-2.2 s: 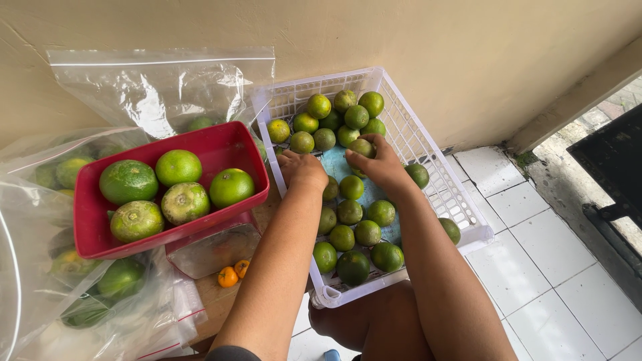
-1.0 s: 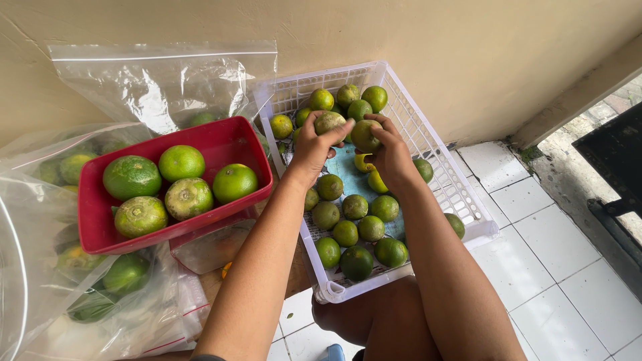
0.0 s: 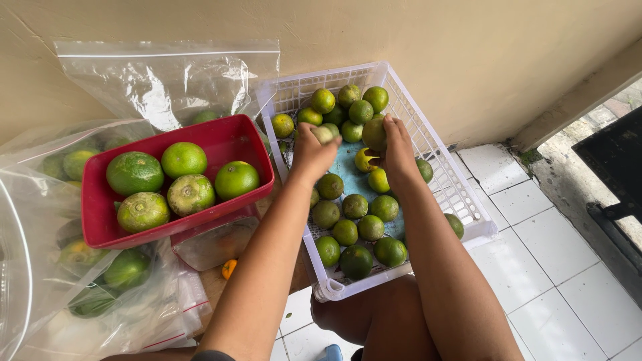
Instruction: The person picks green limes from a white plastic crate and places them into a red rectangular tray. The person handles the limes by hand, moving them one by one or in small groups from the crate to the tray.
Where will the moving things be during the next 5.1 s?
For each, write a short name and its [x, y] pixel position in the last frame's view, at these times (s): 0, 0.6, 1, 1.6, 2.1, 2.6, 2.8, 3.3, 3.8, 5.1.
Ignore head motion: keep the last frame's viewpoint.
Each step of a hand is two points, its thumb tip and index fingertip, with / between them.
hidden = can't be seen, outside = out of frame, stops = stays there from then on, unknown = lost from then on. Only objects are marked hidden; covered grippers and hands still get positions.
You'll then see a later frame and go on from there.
dull olive-green lime: [375, 133] [367, 145] [360, 137] [326, 131] [326, 126] [336, 130] [334, 128] [334, 127] [334, 121] [324, 125]
yellow lime: [365, 159] [365, 159] [365, 159] [362, 165] [357, 135] [364, 132] [365, 132] [369, 132] [373, 125] [393, 130]
left hand: [337, 135]/[316, 128] [322, 171]/[314, 162] [354, 127]/[337, 128] [329, 116]/[322, 123] [316, 110]/[321, 106] [326, 112]/[335, 110] [330, 117]/[328, 114] [354, 136]/[339, 111] [341, 121]/[334, 101] [339, 116]/[329, 109]
right hand: [387, 116]/[380, 120] [347, 151]/[368, 130] [356, 132]/[367, 127] [358, 175]/[372, 141] [348, 137]/[363, 120] [370, 119]/[363, 120] [362, 122]/[362, 119] [359, 126]/[372, 117] [361, 130]/[377, 105] [418, 113]/[395, 112]

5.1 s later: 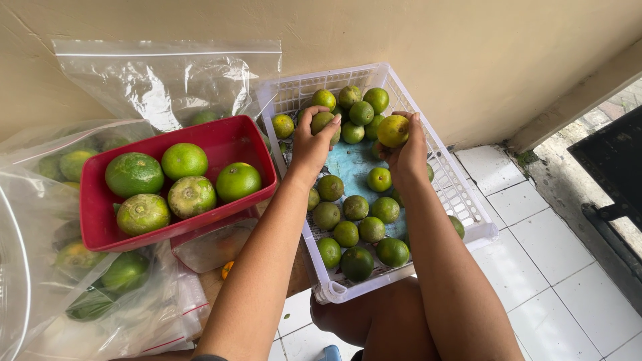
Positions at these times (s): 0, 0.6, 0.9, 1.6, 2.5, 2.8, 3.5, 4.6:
yellow lime: [393, 130] [354, 179] stops
bright yellow-green lime: [323, 99] [323, 99] [323, 99] [323, 99] [323, 99] [323, 99] [321, 110] [342, 105]
left hand: [340, 116]/[330, 109] [326, 174]/[315, 157] [323, 164]/[315, 149] [330, 142]/[315, 110] [330, 143]/[314, 138] [326, 127]/[311, 126] [336, 112]/[313, 101] [338, 88]/[341, 91]
right hand: [418, 114]/[395, 112] [346, 184]/[356, 170] [343, 145]/[358, 113] [367, 159]/[360, 121] [345, 153]/[341, 133] [347, 152]/[346, 135] [326, 157]/[336, 142] [358, 106]/[371, 91]

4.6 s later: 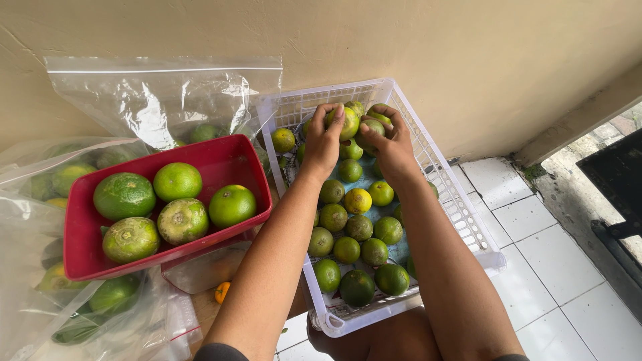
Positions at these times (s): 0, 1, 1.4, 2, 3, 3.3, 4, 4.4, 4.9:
bright yellow-green lime: [343, 122] [337, 119] [345, 115] [331, 150] [318, 157] [333, 155] [355, 145] [240, 157] [219, 164]
dull green lime: [371, 131] [370, 122] [379, 122] [374, 149] [358, 204] [342, 228] stops
left hand: [339, 106]/[343, 107] [353, 135]/[332, 105] [347, 105]/[347, 111] [302, 136]/[338, 137] [316, 145]/[311, 141] [326, 147]/[326, 136] [355, 160]/[343, 128] [185, 192]/[196, 170] [180, 211]/[183, 187]
right hand: [360, 124]/[373, 108] [368, 116]/[375, 106] [400, 105]/[377, 104] [384, 120]/[367, 123] [357, 174]/[360, 185] [350, 149]/[342, 149] [357, 128]/[343, 116] [232, 186]/[234, 129] [217, 183]/[218, 151]

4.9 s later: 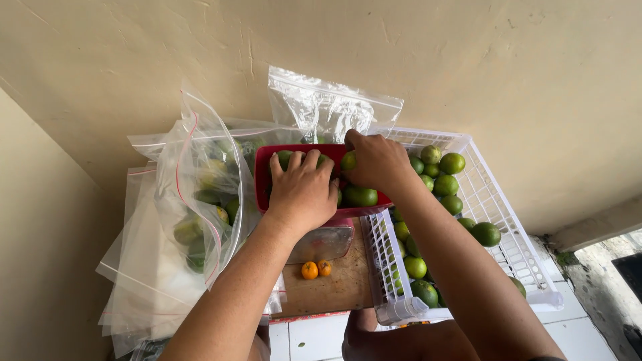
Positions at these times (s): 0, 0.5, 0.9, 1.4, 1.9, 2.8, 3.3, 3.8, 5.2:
yellow lime: [427, 225] [427, 225] [427, 225] [427, 225] [441, 219] [455, 210] [446, 221] [451, 215] [451, 215]
small yellowish lime: hidden hidden hidden hidden [430, 193] [423, 197] hidden hidden [389, 207]
large green lime: [452, 163] [452, 163] [452, 163] [452, 163] [452, 163] [452, 163] [452, 163] [452, 163] [456, 186]
left hand: [332, 185]/[329, 171] [335, 184]/[330, 169] [425, 253]/[439, 243] [392, 237]/[387, 220] [430, 203]/[428, 186] [433, 201]/[420, 194] [399, 218]/[396, 205] [406, 217]/[400, 200] [429, 212]/[419, 200]
right hand: [346, 176]/[351, 153] [372, 162]/[374, 150] [433, 207]/[434, 199] [447, 244]/[424, 210] [437, 239]/[439, 209] [430, 219]/[436, 206] [423, 230]/[428, 213] [429, 208]/[437, 195] [434, 212]/[441, 188]

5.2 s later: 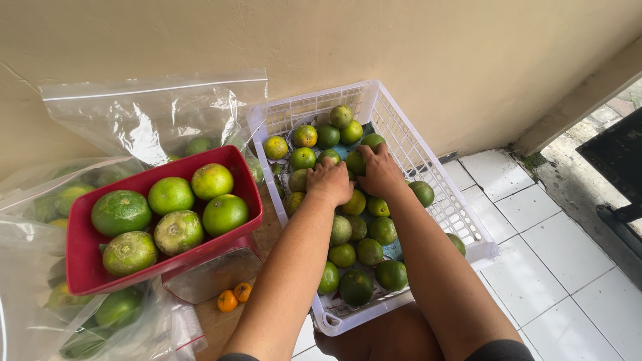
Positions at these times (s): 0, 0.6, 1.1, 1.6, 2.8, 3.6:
large green lime: [372, 144] [365, 146] [362, 152] [364, 163] [361, 205] [361, 205]
dark green lime: hidden [340, 149] [322, 150] [327, 167] [339, 166] [347, 162]
left hand: [352, 183]/[341, 171] [339, 145]/[338, 141] [345, 137]/[320, 140] [324, 144]/[330, 166] [349, 182]/[341, 146] [355, 180]/[344, 148]
right hand: [360, 180]/[359, 151] [352, 161]/[368, 131] [364, 138]/[366, 134] [370, 139]/[368, 143] [356, 156]/[351, 160] [345, 161]/[350, 158]

